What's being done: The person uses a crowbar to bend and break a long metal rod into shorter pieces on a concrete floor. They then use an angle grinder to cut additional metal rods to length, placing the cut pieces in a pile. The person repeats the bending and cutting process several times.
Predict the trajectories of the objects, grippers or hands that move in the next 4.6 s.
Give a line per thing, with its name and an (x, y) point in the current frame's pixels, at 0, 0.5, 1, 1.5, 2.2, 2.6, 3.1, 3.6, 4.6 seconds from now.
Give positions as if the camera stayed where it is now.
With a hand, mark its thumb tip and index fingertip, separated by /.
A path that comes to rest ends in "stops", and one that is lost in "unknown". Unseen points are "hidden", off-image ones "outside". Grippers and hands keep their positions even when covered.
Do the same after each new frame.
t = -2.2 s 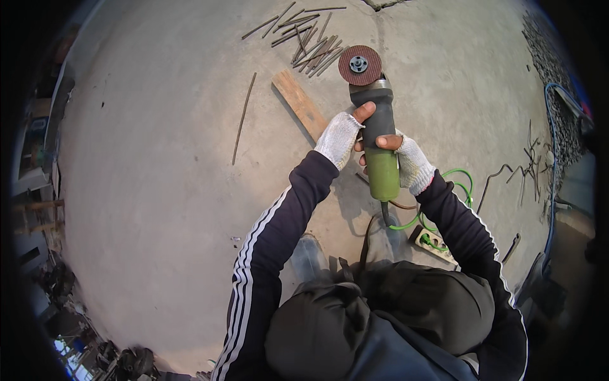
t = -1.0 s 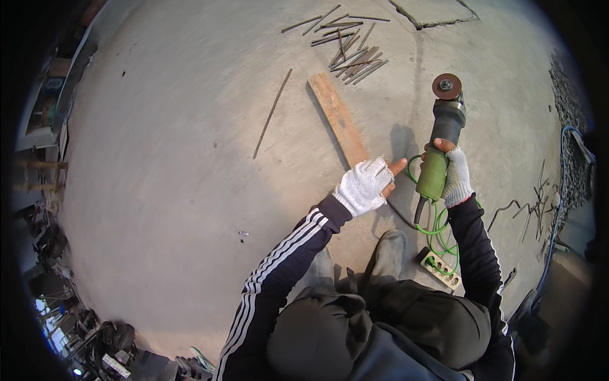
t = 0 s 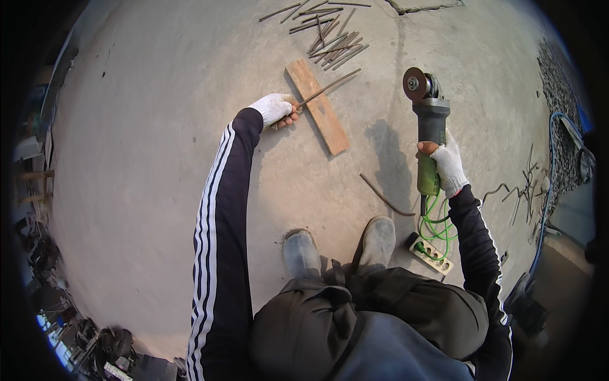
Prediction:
green and grey angle grinder: (431, 131) (401, 124) (421, 130) (395, 121) (367, 109) stops
long thin metal rod: (316, 94) (323, 86) stops
left hand: (293, 107)/(298, 109) (302, 99)/(299, 107) (289, 97)/(292, 104) (302, 97)/(295, 101) stops
right hand: (420, 144)/(428, 134) (391, 139)/(400, 123) (411, 141)/(418, 131) (387, 135)/(396, 120) (358, 124)/(371, 110) (357, 123)/(371, 107) (357, 126)/(372, 108) stops

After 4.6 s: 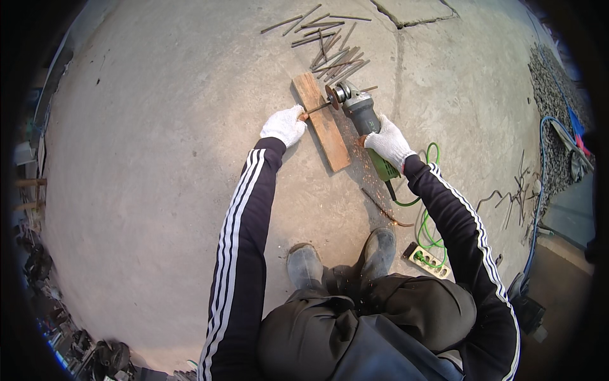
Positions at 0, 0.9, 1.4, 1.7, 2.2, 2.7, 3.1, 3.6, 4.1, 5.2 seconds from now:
green and grey angle grinder: (368, 127) (369, 128) (410, 120) (432, 134) (420, 142) (421, 147) (419, 147) (417, 151) (422, 153) (426, 170)
long thin metal rod: (328, 104) (330, 106) (304, 122) (212, 209) (255, 223) (275, 260) (275, 265) (258, 260) (247, 245) (256, 141)
left hand: (305, 115)/(299, 116) (306, 117)/(301, 117) (272, 147)/(263, 156) (189, 232)/(181, 239) (227, 244)/(224, 253) (255, 276)/(250, 280) (264, 286)/(262, 287) (249, 278)/(245, 277) (261, 267)/(261, 268) (273, 145)/(243, 148)
right hand: (362, 141)/(373, 128) (360, 142)/(372, 128) (399, 134)/(407, 123) (422, 147)/(428, 138) (412, 154)/(416, 147) (411, 161)/(415, 153) (413, 162)/(417, 153) (410, 162)/(416, 153) (414, 167)/(418, 159) (418, 180)/(424, 167)

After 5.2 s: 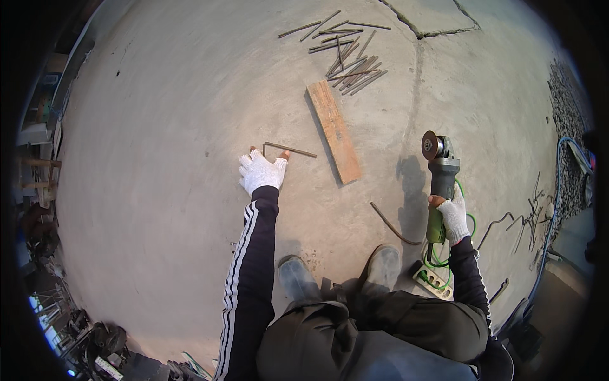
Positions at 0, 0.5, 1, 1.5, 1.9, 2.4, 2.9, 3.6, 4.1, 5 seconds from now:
green and grey angle grinder: (442, 189) (442, 188) (443, 190) (440, 190) (445, 191) (446, 195) (449, 198) (442, 190) (443, 188) (439, 180)
long thin metal rod: (266, 144) (272, 139) (283, 138) (283, 140) (297, 92) (330, 53) (347, 82) stops
curved rusty metal rod: (392, 228) (392, 228) (392, 228) (392, 228) (392, 228) (392, 228) (383, 230) (335, 125) (336, 126) (386, 146)
left hand: (283, 149)/(252, 150) (293, 152)/(271, 140) (288, 167)/(270, 157) (282, 159)/(276, 153) (287, 108)/(280, 102) (324, 63)/(316, 52) (371, 228)/(378, 225) (317, 131)/(314, 129) (320, 134)/(320, 138) (355, 152)/(338, 136)
right hand: (432, 199)/(440, 185) (433, 197)/(440, 185) (434, 199)/(441, 187) (431, 200)/(438, 188) (433, 200)/(442, 188) (434, 203)/(445, 195) (436, 206)/(449, 198) (432, 202)/(441, 189) (431, 202)/(441, 188) (429, 200)/(439, 176)

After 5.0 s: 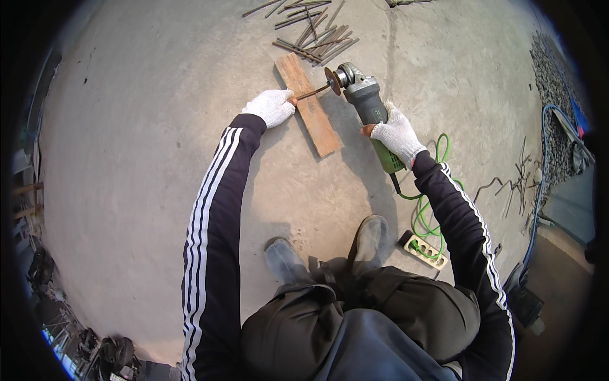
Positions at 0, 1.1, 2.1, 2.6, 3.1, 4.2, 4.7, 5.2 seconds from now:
left hand: (297, 103)/(288, 96) (301, 100)/(296, 101) stops

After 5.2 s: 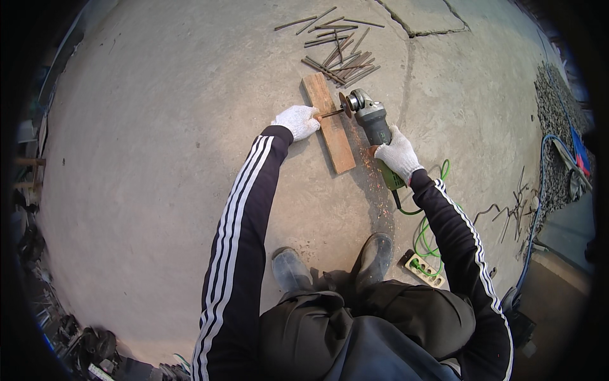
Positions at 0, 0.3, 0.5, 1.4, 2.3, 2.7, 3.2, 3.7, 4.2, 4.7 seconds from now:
green and grey angle grinder: (379, 136) (378, 136) (379, 138) (396, 140) (400, 143) (397, 135) (392, 137) (390, 144) (394, 148) (411, 144)
curved rusty metal rod: (334, 112) (334, 113) (333, 113) (297, 122) (294, 127) (292, 132) stops
left hand: (320, 120)/(313, 116) (320, 120)/(313, 117) (319, 120)/(313, 117) (282, 136)/(279, 147) (297, 137)/(288, 130) (387, 178)/(378, 165) (368, 178)/(368, 173) (362, 184)/(364, 178) (367, 187)/(367, 181) (380, 193)/(367, 164)
right hand: (373, 150)/(384, 137) (374, 151)/(385, 138) (373, 152)/(385, 139) (387, 153)/(396, 140) (386, 154)/(396, 142) (379, 141)/(388, 135) (369, 143)/(383, 140) (369, 149)/(382, 147) (375, 151)/(385, 148) (394, 141)/(409, 144)

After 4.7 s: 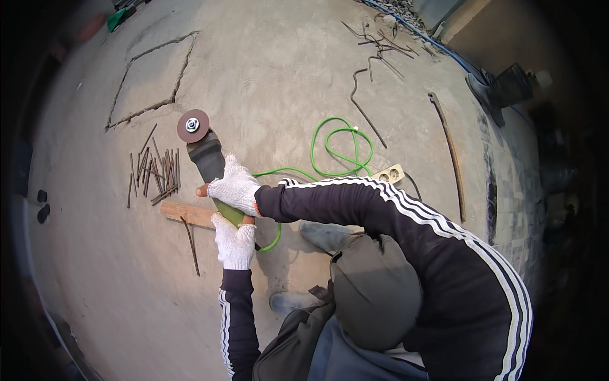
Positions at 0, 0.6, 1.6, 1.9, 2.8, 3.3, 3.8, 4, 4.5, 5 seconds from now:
green and grey angle grinder: (215, 173) (375, 83) (385, 98) stops
curved rusty metal rod: (193, 246) (193, 246) (194, 243) (191, 246) (175, 248) (172, 239) (172, 250) (169, 248) (172, 237) (157, 238)
long rusty steel bending bar (crowbar): (453, 155) (453, 155) (453, 155) (453, 155) (457, 138) (315, 112) (224, 212) (218, 218) (217, 229) (208, 220)
left hand: (252, 213)/(229, 209) (203, 333)/(192, 329) (195, 273)/(184, 269) (192, 264)/(188, 266) (190, 264)/(193, 267) (187, 251)/(194, 254) (185, 263)/(193, 266) (183, 260)/(192, 262) (186, 245)/(196, 250) (174, 247)/(177, 248)
right hand: (204, 191)/(228, 164) (372, 84)/(369, 86) (389, 100)/(396, 105) (425, 145)/(432, 144) (468, 161)/(468, 163) (380, 153)/(382, 150) (300, 200)/(312, 192) (298, 205)/(310, 197) (288, 218)/(302, 210) (273, 208)/(289, 198)

